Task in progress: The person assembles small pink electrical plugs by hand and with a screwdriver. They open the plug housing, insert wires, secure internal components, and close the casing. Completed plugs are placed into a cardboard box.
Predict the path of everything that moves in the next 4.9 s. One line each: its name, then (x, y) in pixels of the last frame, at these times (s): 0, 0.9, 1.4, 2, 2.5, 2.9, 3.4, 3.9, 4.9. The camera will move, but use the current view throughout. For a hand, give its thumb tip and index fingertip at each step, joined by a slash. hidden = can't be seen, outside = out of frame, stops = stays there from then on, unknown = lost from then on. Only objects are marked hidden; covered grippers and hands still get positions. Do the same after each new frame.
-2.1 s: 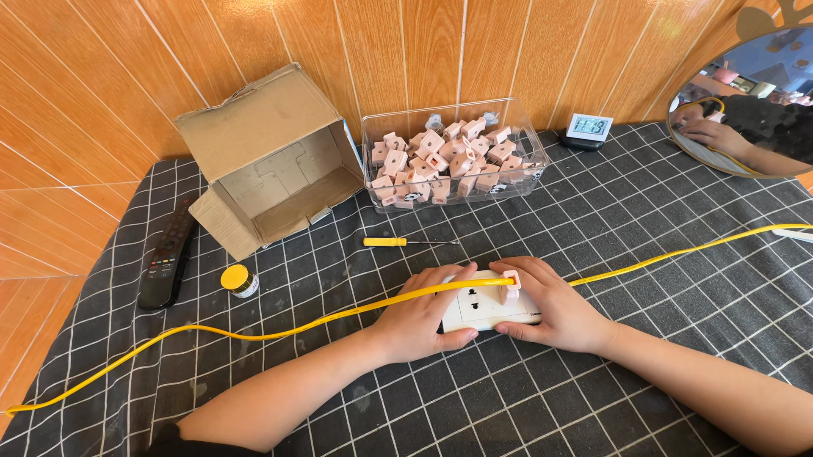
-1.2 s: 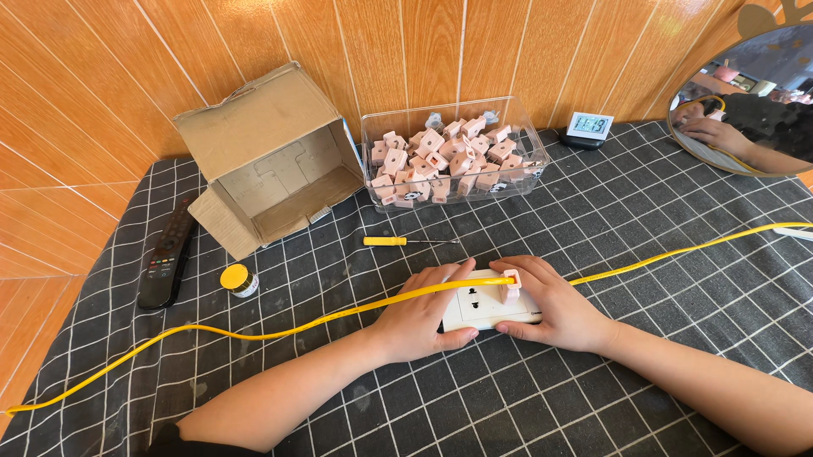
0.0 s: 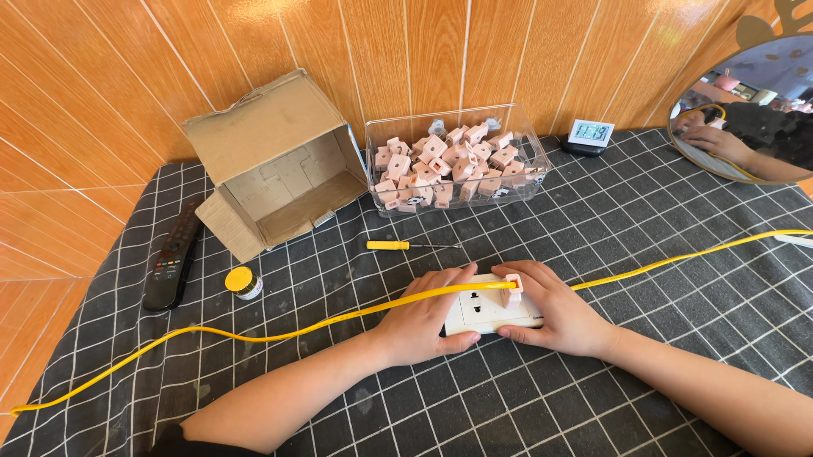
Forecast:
pink plug housing: (512, 289) (512, 289) (512, 289) (512, 289) (512, 289) (512, 289) (512, 289) (513, 300) (505, 336)
left hand: (470, 339)/(477, 271) (470, 338)/(477, 273) (473, 339)/(478, 279) (470, 339)/(477, 270) (470, 338)/(478, 273) (470, 338)/(478, 272) (474, 339)/(479, 282) (473, 342)/(483, 284) (484, 375)/(517, 351)
right hand: (497, 333)/(496, 276) (496, 332)/(494, 275) (496, 333)/(495, 275) (497, 333)/(495, 275) (497, 332)/(495, 276) (497, 333)/(496, 276) (495, 333)/(504, 282) (495, 339)/(507, 286) (510, 344)/(503, 304)

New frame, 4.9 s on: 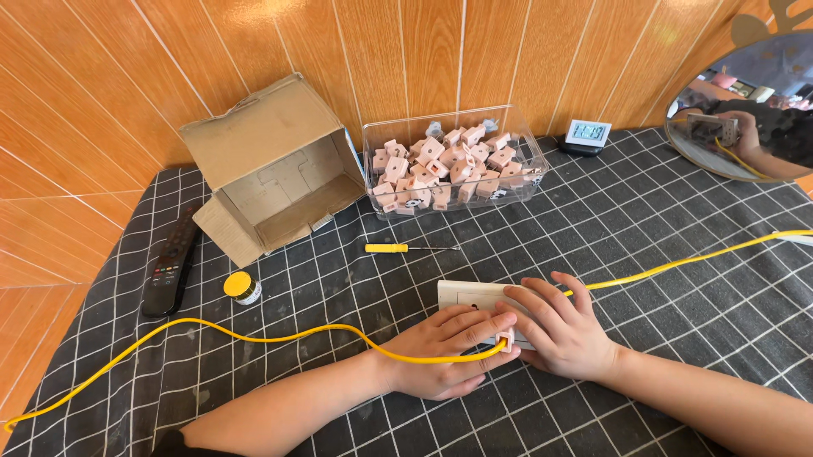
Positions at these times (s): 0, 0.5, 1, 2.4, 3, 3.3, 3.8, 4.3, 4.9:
white power socket: (493, 302) (493, 304) (507, 280) (599, 218) (600, 214) (606, 224) stops
pink plug housing: (504, 338) (507, 337) (488, 297) (481, 276) (483, 274) (482, 275) (486, 276) (488, 277) (497, 284)
yellow cable: (260, 340) (258, 339) (251, 331) (248, 326) stops
left hand: (484, 376)/(517, 353) (487, 380)/(517, 361) (482, 352)/(498, 313) (478, 339)/(487, 286) (478, 339)/(487, 284) (478, 340)/(487, 284) (479, 340)/(490, 283) (479, 343)/(493, 290) (482, 351)/(500, 304)
right hand: (510, 346)/(503, 305) (507, 344)/(502, 293) (501, 312)/(514, 258) (578, 239)/(602, 202) (572, 248)/(600, 206) (545, 265)/(565, 220) (508, 331)/(499, 263) (515, 325)/(492, 260) (522, 319)/(492, 264)

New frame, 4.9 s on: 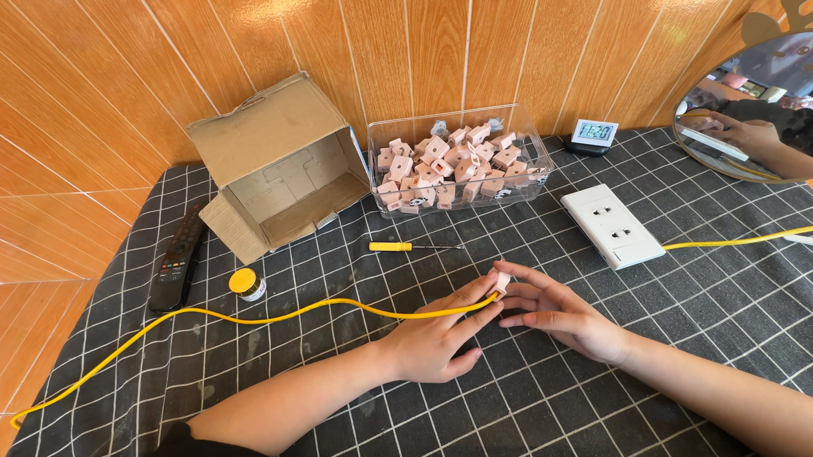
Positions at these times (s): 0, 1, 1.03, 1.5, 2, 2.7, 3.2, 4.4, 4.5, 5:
pink plug housing: (500, 284) (536, 259) (536, 259) (533, 260) (531, 260) (525, 264) (526, 265) (512, 253) stops
yellow cable: (257, 321) (280, 335) (280, 334) (280, 335) (281, 335) (280, 334) stops
yellow-handled screwdriver: (404, 246) (404, 246) (407, 246) (426, 247) (454, 277) (451, 285) (451, 281) (441, 263) stops
metal plug prong: hidden hidden hidden hidden hidden hidden (518, 242) (505, 233) stops
metal plug prong: hidden hidden hidden hidden hidden hidden (526, 241) (510, 232) stops
left hand: (485, 351)/(503, 304) (414, 256)/(425, 230) (409, 256)/(419, 230) (416, 257)/(428, 240) (452, 286)/(458, 274) (446, 291)/(463, 286) (449, 291)/(469, 280) (436, 268)/(447, 260) (428, 262)/(441, 263) (438, 277)/(448, 251)
right hand: (525, 319)/(496, 264) (540, 268)/(545, 250) (540, 268)/(545, 249) (533, 271)/(523, 242) (531, 273)/(518, 245) (526, 278)/(514, 250) (533, 270)/(520, 251) (512, 261)/(507, 245) stops

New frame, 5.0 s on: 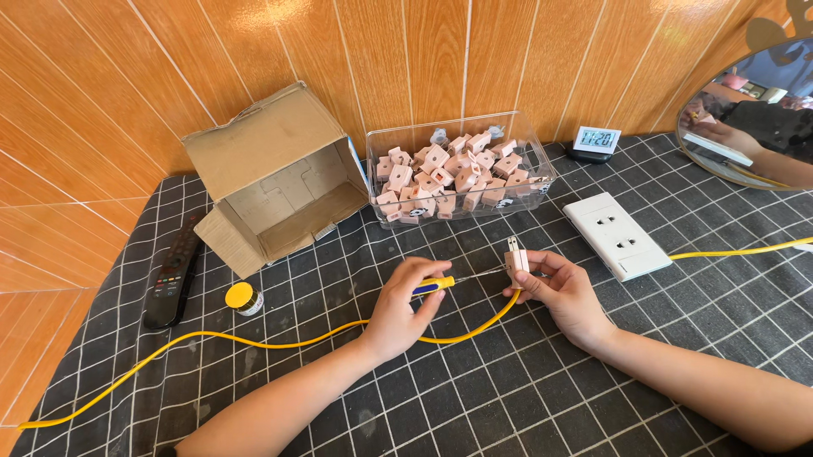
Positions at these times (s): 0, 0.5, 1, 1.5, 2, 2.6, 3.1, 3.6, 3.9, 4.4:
pink plug housing: (517, 264) (515, 267) (516, 265) (515, 265) (516, 264) (515, 264) (520, 262) (534, 266) (538, 258) (538, 272)
pink plug casing half: hidden hidden hidden hidden hidden hidden hidden (518, 262) (501, 258) (546, 243)
yellow-handled screwdriver: (443, 282) (442, 285) (441, 281) (442, 284) (442, 282) (441, 282) (443, 283) (450, 299) (447, 289) (461, 323)
metal plug prong: (516, 242) (512, 245) (513, 244) (512, 245) (514, 243) (512, 244) (516, 242) (532, 245) (512, 236) (502, 238)
left hand: (439, 291)/(449, 265) (433, 280)/(444, 272) (438, 286)/(446, 261) (432, 278)/(443, 270) (440, 288)/(449, 263) (449, 289)/(451, 271) (443, 290)/(449, 272) (451, 299)/(456, 289) (446, 291)/(452, 279) (464, 329)/(460, 317)
right hand: (516, 273)/(512, 253) (513, 277)/(509, 255) (514, 273)/(511, 254) (513, 276)/(510, 255) (514, 273)/(511, 253) (511, 276)/(510, 254) (511, 272)/(512, 246) (518, 261)/(510, 254) (522, 255)/(512, 250) (528, 255)/(508, 249)

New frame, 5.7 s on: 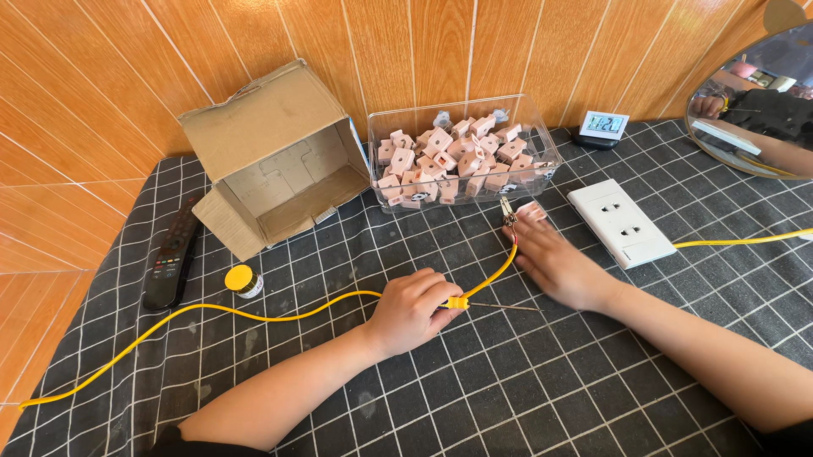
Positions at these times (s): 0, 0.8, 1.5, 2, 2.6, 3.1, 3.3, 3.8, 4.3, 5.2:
yellow-handled screwdriver: (457, 302) (466, 322) (451, 272) (452, 276) (450, 278) (449, 279) (452, 275) (449, 278) (460, 330) (459, 327)
metal plug prong: (503, 209) (508, 239) (512, 238) (510, 251) (505, 248) (509, 252) (511, 251) (510, 252) (511, 247) (507, 254)
metal plug prong: (508, 208) (516, 236) (523, 238) (521, 258) (518, 257) (518, 255) (519, 255) (519, 255) (520, 247) (515, 242)
left hand: (461, 306)/(459, 296) (463, 325)/(463, 316) (451, 278)/(458, 264) (449, 279)/(458, 271) (449, 281)/(459, 272) (453, 281)/(458, 266) (451, 279)/(457, 266) (443, 272)/(451, 266) (466, 324)/(463, 316) (464, 323)/(463, 315)
right hand: (515, 263)/(505, 235) (519, 253)/(517, 254) (524, 256)/(517, 237) (525, 252)/(514, 250) (523, 251)/(517, 243) (517, 255)/(515, 248) (521, 253)/(518, 248) (520, 252)/(517, 246) (522, 245)/(519, 240) (527, 241)/(514, 236)

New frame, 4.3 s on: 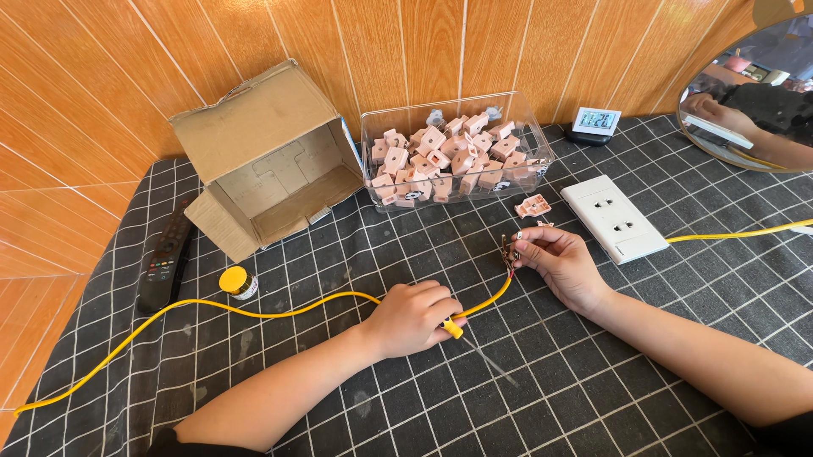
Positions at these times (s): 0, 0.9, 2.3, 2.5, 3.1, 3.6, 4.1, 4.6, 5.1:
yellow cable: (269, 315) (270, 314) (271, 314) (272, 314) (272, 315) (272, 313) (254, 313) (215, 319) (195, 319)
yellow-handled screwdriver: (453, 329) (453, 326) (440, 277) (446, 276) (443, 271) (454, 318) (437, 283) (376, 216) (355, 210)
metal plug prong: (504, 245) (500, 252) (485, 247) stops
metal plug prong: (513, 245) (508, 239) (512, 247) (517, 241) (516, 243) (522, 244) (531, 243) (525, 246) (522, 247)
left hand: (460, 322)/(457, 314) (458, 322)/(456, 313) (442, 278)/(443, 263) (445, 280)/(450, 267) (442, 277)/(449, 263) (458, 322)/(459, 307) (438, 281)/(438, 273) (377, 218)/(366, 216) (358, 217)/(351, 210)
right hand: (515, 242)/(512, 237) (519, 238)/(507, 234) (512, 253)/(508, 251) (516, 244)/(512, 246) (514, 246)/(510, 246) (524, 238)/(515, 241) (535, 231)/(525, 237) (528, 235)/(521, 239) (525, 235)/(517, 242)

